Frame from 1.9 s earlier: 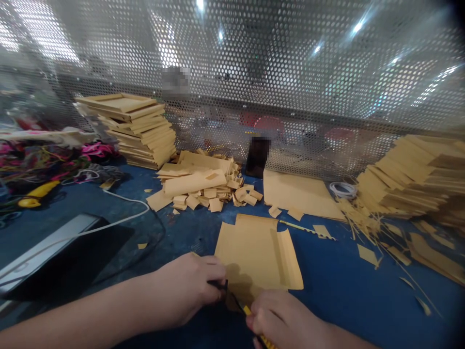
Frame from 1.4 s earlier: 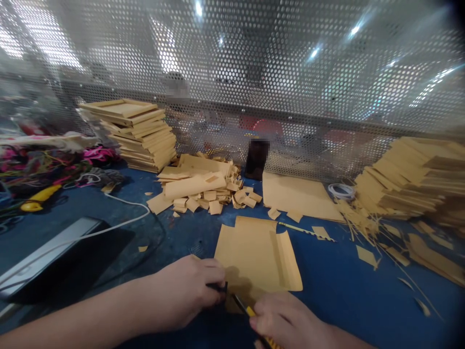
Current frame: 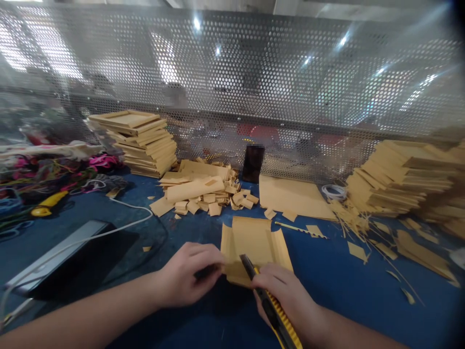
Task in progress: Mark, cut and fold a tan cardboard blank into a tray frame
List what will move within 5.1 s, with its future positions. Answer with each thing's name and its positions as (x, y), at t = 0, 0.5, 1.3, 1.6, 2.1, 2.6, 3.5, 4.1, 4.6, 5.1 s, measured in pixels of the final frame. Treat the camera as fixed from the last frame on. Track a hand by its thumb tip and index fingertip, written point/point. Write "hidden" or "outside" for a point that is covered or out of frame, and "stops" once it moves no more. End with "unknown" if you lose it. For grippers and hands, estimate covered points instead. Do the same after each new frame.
tan cardboard blank: (254, 250) (245, 256) (253, 245) (252, 263) (254, 260) (262, 251) (257, 248) (258, 250) (256, 254) (260, 258)
yellow utility knife: (273, 308) (267, 317) (302, 252) (299, 255) (295, 248) (297, 244) (285, 284) (282, 321) (281, 326) (286, 321)
clear plastic ruler: hidden (215, 315) (215, 315) (215, 315) (215, 315) (216, 315) (221, 245) (221, 256) stops
left hand: (219, 272)/(229, 269) (205, 217)/(208, 204) (182, 292)/(187, 270) (182, 276)/(185, 273) (202, 229)/(205, 218) (199, 322)/(225, 310) (215, 251)/(228, 244) (214, 270)/(228, 268) (216, 288)/(226, 286) (223, 293)/(229, 287)
right hand: (257, 293)/(253, 295) (263, 307)/(252, 308) (284, 240)/(288, 230) (286, 245)/(285, 231) (282, 243)/(282, 230) (285, 234)/(288, 226) (268, 274)/(269, 263) (271, 298)/(260, 299) (275, 311)/(267, 315) (270, 320)/(260, 305)

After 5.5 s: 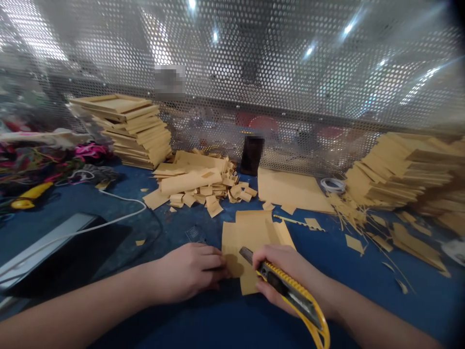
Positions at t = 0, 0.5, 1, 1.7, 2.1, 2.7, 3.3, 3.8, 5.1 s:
tan cardboard blank: (258, 247) (257, 248) (258, 247) (260, 247) (260, 246) (259, 246) (259, 248) (259, 248) (227, 237)
yellow utility knife: (289, 291) (281, 259) (285, 297) (283, 304) (282, 302) (280, 304) (278, 315) (281, 315) (278, 287)
clear plastic ruler: (215, 253) (214, 253) (214, 253) (216, 253) (216, 253) (215, 253) (214, 253) (217, 252) (224, 273)
left hand: (220, 286)/(229, 280) (222, 283)/(218, 283) (222, 282)/(223, 282) (221, 281)/(225, 284) (221, 280)/(225, 283) (220, 281)/(216, 286) (216, 281)/(218, 286) (218, 284)/(223, 284) (215, 298)/(223, 294)
right hand: (265, 286)/(258, 274) (256, 261)/(256, 258) (256, 288)/(253, 276) (259, 291)/(255, 283) (255, 289)/(254, 287) (248, 287)/(255, 298) (253, 299)/(267, 314) (255, 307)/(267, 316) (263, 259)/(254, 255)

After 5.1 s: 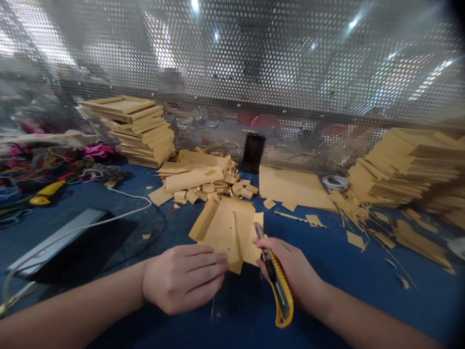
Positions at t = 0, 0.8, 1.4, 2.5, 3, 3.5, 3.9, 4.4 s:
yellow utility knife: (276, 277) (278, 280) (278, 300) (300, 320) (269, 330) (262, 329) stops
clear plastic ruler: (225, 264) (235, 253) (237, 250) (232, 253) stops
left hand: (216, 285)/(224, 282) (231, 294)/(233, 272) (223, 298)/(240, 265) (223, 302)/(241, 266) (222, 299)/(237, 271) stops
right hand: (262, 252)/(254, 248) (263, 264)/(255, 249) (261, 293)/(255, 276) (271, 296)/(263, 282) (254, 301)/(253, 289) (247, 301)/(246, 290) stops

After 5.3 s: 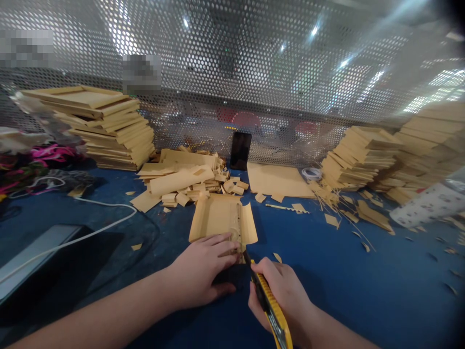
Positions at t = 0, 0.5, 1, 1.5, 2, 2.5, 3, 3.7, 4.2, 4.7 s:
yellow utility knife: (272, 308) (279, 307) (286, 305) (293, 304) (295, 291) (298, 283) (299, 287) (297, 287) stops
left hand: (231, 292)/(244, 263) (233, 291)/(244, 263) (232, 292)/(244, 264) (235, 291)/(246, 266) (235, 308)/(255, 272) (238, 303)/(258, 269) (234, 301)/(258, 270) stops

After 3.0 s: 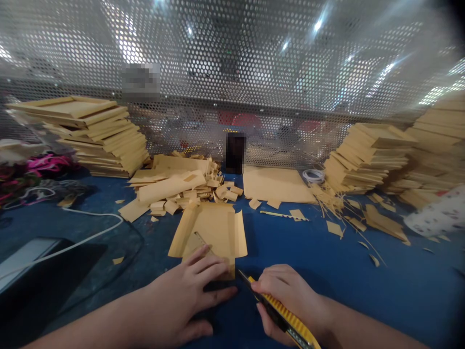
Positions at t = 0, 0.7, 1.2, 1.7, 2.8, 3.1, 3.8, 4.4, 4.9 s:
yellow utility knife: (285, 318) (284, 317) (282, 315) (282, 317) (292, 295) (290, 296) (294, 295) (295, 295) (294, 290)
left hand: (210, 331)/(240, 293) (209, 328)/(240, 292) (210, 328)/(240, 291) (209, 329)/(240, 291) (209, 324)/(230, 286) (218, 325)/(233, 283) (213, 312)/(231, 277) (178, 211)/(171, 193) (181, 222)/(186, 214)
right hand: (264, 307)/(258, 300) (264, 306)/(256, 300) (259, 303)/(252, 301) (261, 305)/(251, 300) (268, 285)/(261, 275) (267, 284)/(261, 277) (266, 285)/(262, 276) (266, 285)/(262, 273) (268, 280)/(259, 265)

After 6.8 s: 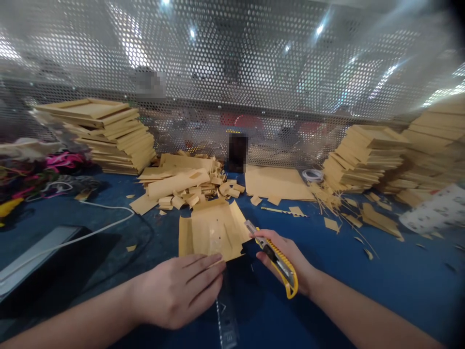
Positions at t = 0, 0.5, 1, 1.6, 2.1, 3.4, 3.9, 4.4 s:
tan cardboard blank: (213, 231) (233, 225) (229, 225) (224, 225) stops
yellow utility knife: (277, 260) (281, 261) (277, 264) (273, 267) (280, 274) (279, 299) (274, 305) (270, 314)
clear plastic ruler: (222, 283) (211, 262) (223, 266) (230, 265) (232, 265) stops
left hand: (209, 292)/(223, 283) (206, 257)/(214, 259) (219, 270)/(225, 269) (223, 279)/(230, 277) (227, 286)/(237, 268) (228, 285)/(240, 261) stops

